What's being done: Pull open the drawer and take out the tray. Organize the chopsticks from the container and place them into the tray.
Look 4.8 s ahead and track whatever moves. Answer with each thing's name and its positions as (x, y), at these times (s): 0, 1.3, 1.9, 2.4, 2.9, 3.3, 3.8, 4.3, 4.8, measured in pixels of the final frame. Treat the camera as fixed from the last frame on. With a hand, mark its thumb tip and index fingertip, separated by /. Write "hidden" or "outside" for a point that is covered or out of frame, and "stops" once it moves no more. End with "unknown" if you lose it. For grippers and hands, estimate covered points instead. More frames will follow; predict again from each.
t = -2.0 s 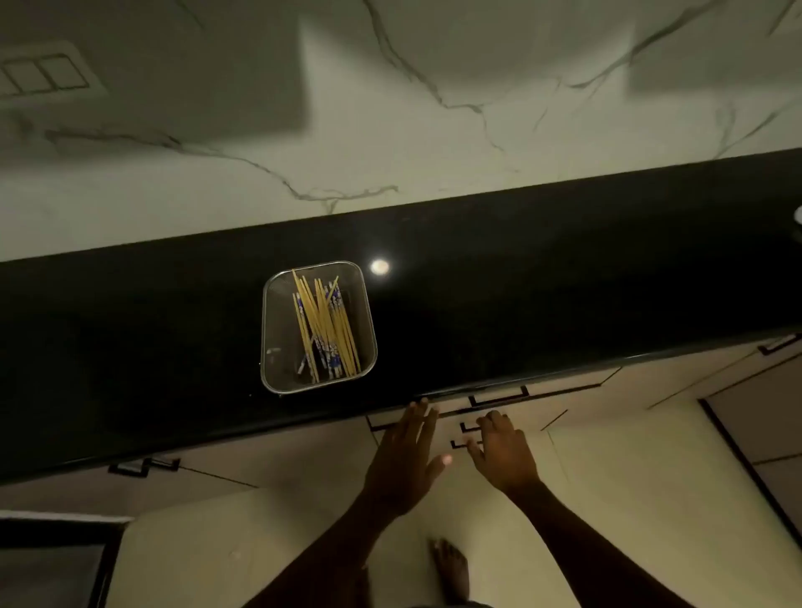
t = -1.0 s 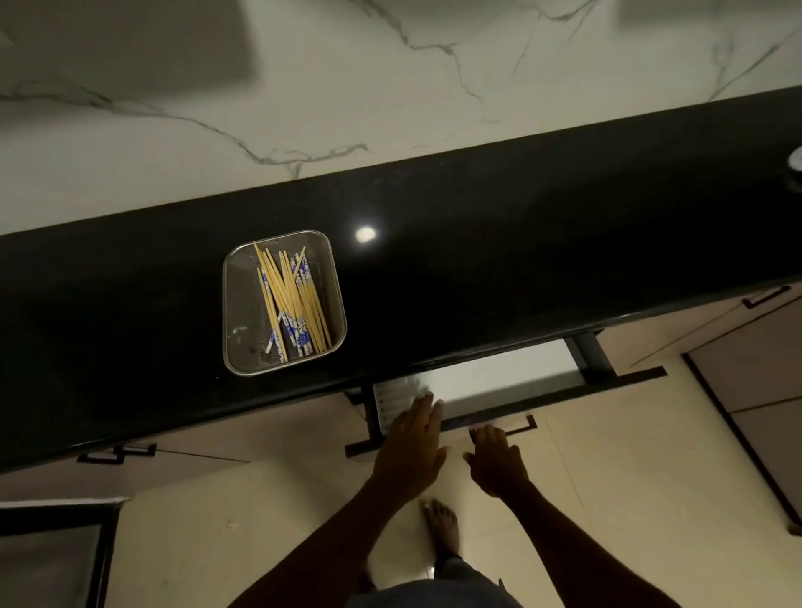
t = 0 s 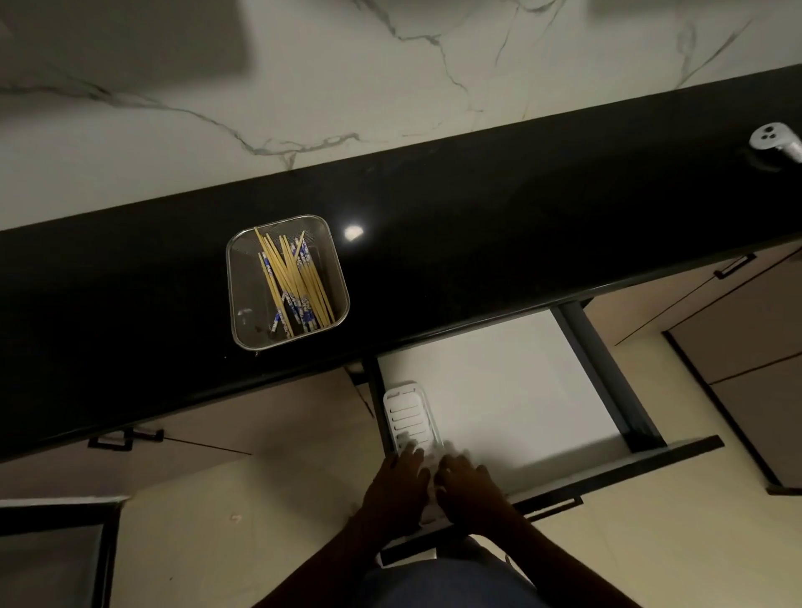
narrow white plastic tray: (417, 451) (416, 451) (330, 406) stops
bunch of wooden chopsticks with blue-patterned ends: (293, 283) (293, 283) (293, 283) (293, 283) (264, 294) (248, 310) (263, 313) (303, 319) (301, 328)
left hand: (419, 519)/(412, 478) (419, 489)/(421, 462) (295, 335)/(289, 313) (248, 326)/(246, 314) (242, 288)/(247, 286) (218, 300)/(228, 296) (235, 298)/(239, 294) (267, 286)/(277, 285) (273, 303)/(276, 300)
right hand: (441, 492)/(440, 477) (452, 482)/(445, 470) (293, 295)/(295, 303) (282, 321)/(296, 314) (262, 325)/(262, 335) (283, 293)/(288, 291) (293, 294)/(302, 296) (271, 277)/(262, 273) (267, 289)/(259, 278)

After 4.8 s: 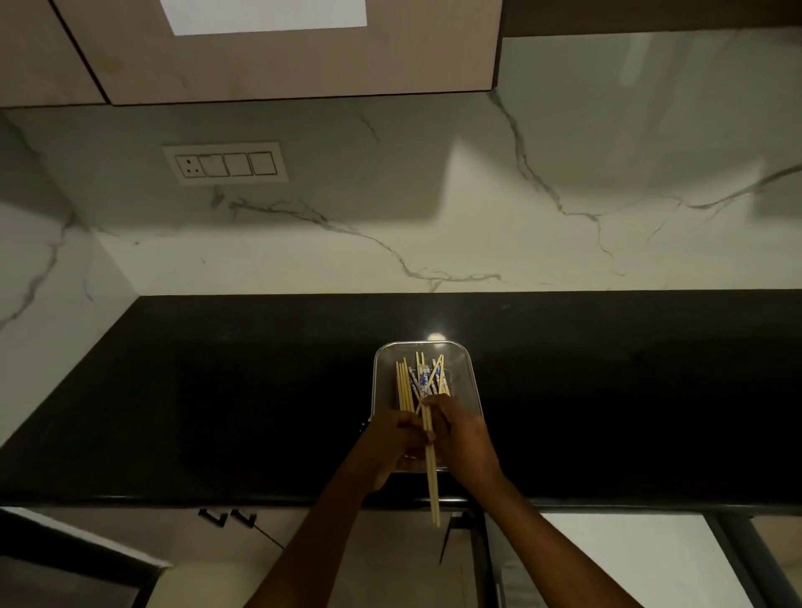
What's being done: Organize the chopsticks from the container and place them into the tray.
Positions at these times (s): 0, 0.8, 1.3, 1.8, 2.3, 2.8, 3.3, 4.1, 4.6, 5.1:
bunch of wooden chopsticks with blue-patterned ends: (430, 456) (399, 457) (430, 456) (455, 474) (455, 490) (433, 495) (400, 489) (410, 489) (440, 505) (450, 516)
left hand: (433, 434)/(435, 432) (405, 443)/(401, 435) (434, 443)/(437, 435) (451, 449)/(458, 448) (464, 483)/(463, 478) (440, 483)/(440, 479) (404, 478)/(406, 473) (415, 476)/(419, 472) (444, 485)/(448, 481) (456, 499)/(463, 494)
right hand: (429, 419)/(422, 404) (438, 421)/(439, 421) (438, 412)/(433, 412) (446, 421)/(446, 425) (444, 428)/(444, 390) (438, 411)/(434, 402) (427, 421)/(428, 420) (455, 411)/(435, 414) (448, 458)/(452, 432) (454, 471)/(461, 443)

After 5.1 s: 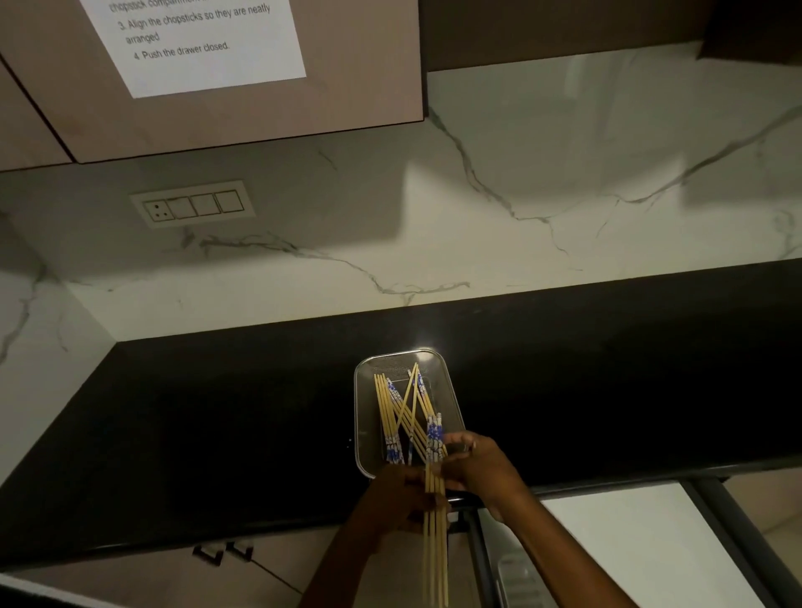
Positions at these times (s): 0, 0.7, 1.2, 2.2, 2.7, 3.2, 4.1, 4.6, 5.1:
bunch of wooden chopsticks with blue-patterned ends: (436, 513) (521, 552) (570, 591) outside outside (518, 606) stops
bunch of wooden chopsticks with blue-patterned ends: hidden (388, 421) (388, 421) (388, 421) (388, 421) (388, 421) (388, 421) (431, 482) (405, 480)
left hand: (439, 495)/(445, 489) (520, 554)/(514, 544) (518, 603)/(518, 600) outside outside outside/(528, 605) (378, 459)/(387, 463) (394, 427)/(413, 450) (392, 461)/(399, 459)
right hand: (435, 469)/(439, 441) (496, 524)/(495, 525) (540, 588)/(549, 600) outside outside outside (405, 429)/(408, 430) (414, 418)/(402, 421) (386, 417)/(382, 418)

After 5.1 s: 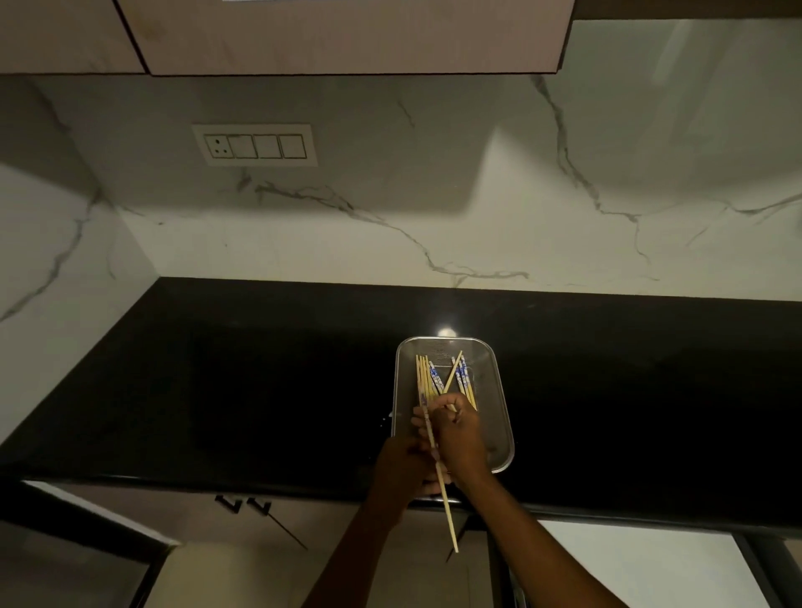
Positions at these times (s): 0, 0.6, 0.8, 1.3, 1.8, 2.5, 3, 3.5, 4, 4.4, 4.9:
bunch of wooden chopsticks with blue-patterned ends: (440, 474) (414, 473) (424, 469) (455, 486) (420, 492) (418, 473) (463, 494) (481, 520) (469, 534) (408, 508) (398, 488)
left hand: (435, 455)/(443, 454) (416, 455)/(421, 452) (424, 454)/(432, 448) (456, 469)/(462, 467) (424, 482)/(428, 481) (419, 460)/(426, 459) (472, 482)/(477, 477) (502, 519)/(502, 511) (491, 535)/(490, 531) (418, 503)/(421, 497) (400, 480)/(408, 478)
right hand: (434, 407)/(430, 407) (442, 421)/(441, 423) (463, 411)/(447, 412) (454, 425)/(453, 419) (429, 425)/(429, 435) (461, 414)/(447, 413) (479, 442)/(478, 415) (495, 468)/(498, 419) (483, 460)/(478, 439) (416, 437)/(428, 443) (438, 429)/(432, 425)

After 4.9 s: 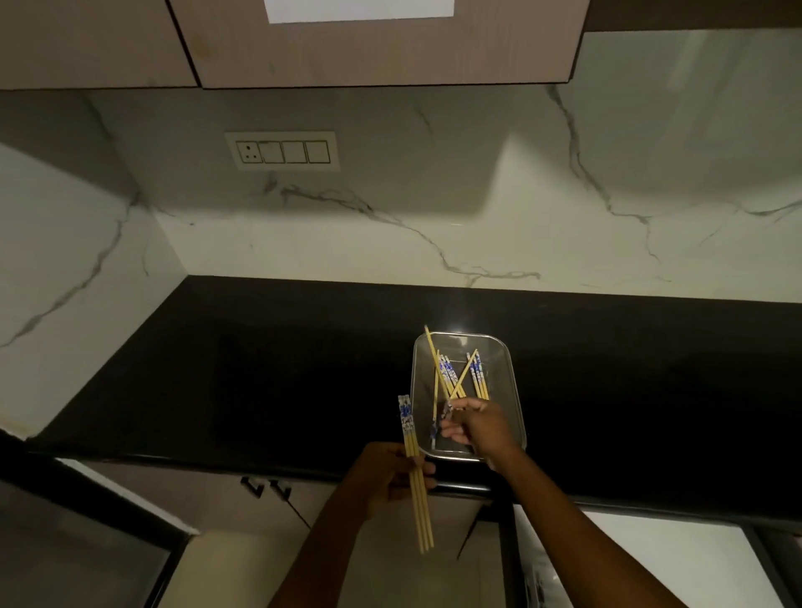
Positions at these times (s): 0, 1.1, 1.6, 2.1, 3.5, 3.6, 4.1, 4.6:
bunch of wooden chopsticks with blue-patterned ends: (415, 474) (541, 559) outside outside outside outside outside outside
left hand: (417, 463)/(425, 461) (529, 535)/(531, 530) (581, 607)/(584, 596) outside outside outside outside outside
right hand: (453, 417)/(447, 414) (520, 494)/(513, 441) (564, 566)/(557, 562) outside outside outside outside outside

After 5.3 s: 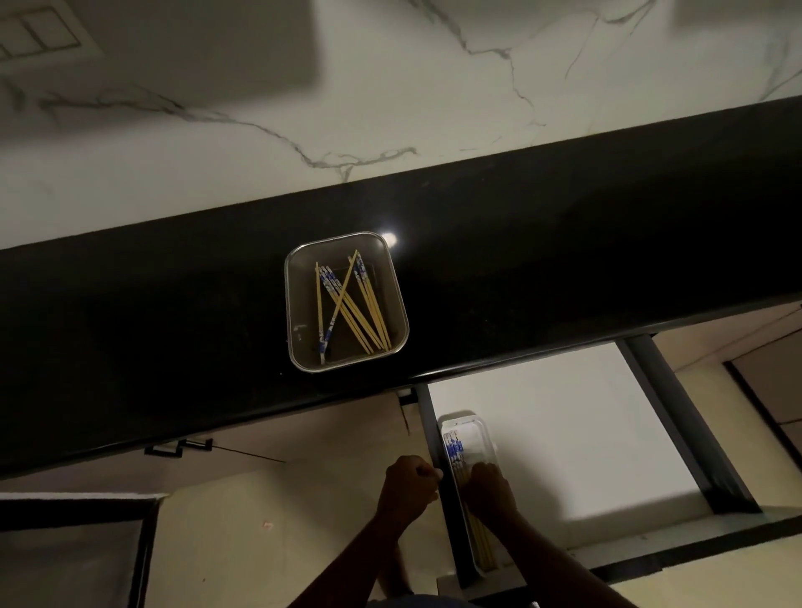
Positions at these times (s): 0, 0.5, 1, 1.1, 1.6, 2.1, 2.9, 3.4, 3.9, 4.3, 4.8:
bunch of wooden chopsticks with blue-patterned ends: (338, 305) (338, 305) (333, 297) (327, 299) (314, 343) (262, 367) (325, 357) (320, 367) (295, 372) (298, 368) (356, 365)
left hand: (438, 471)/(436, 482) (345, 347)/(350, 349) (285, 342)/(288, 350) (277, 342)/(281, 345) (309, 310)/(323, 329) (246, 339)/(267, 348) (322, 324)/(337, 333) (314, 337)/(324, 339) (282, 344)/(294, 347) (285, 342)/(296, 344) (348, 341)/(352, 338)
right hand: (468, 475)/(473, 470) (383, 330)/(381, 335) (317, 317)/(316, 324) (318, 317)/(319, 322) (317, 316)/(293, 304) (311, 329)/(321, 332) (326, 312)/(322, 308) (311, 324)/(310, 322) (334, 324)/(337, 322) (341, 321)/(343, 333) (358, 384)/(357, 395)

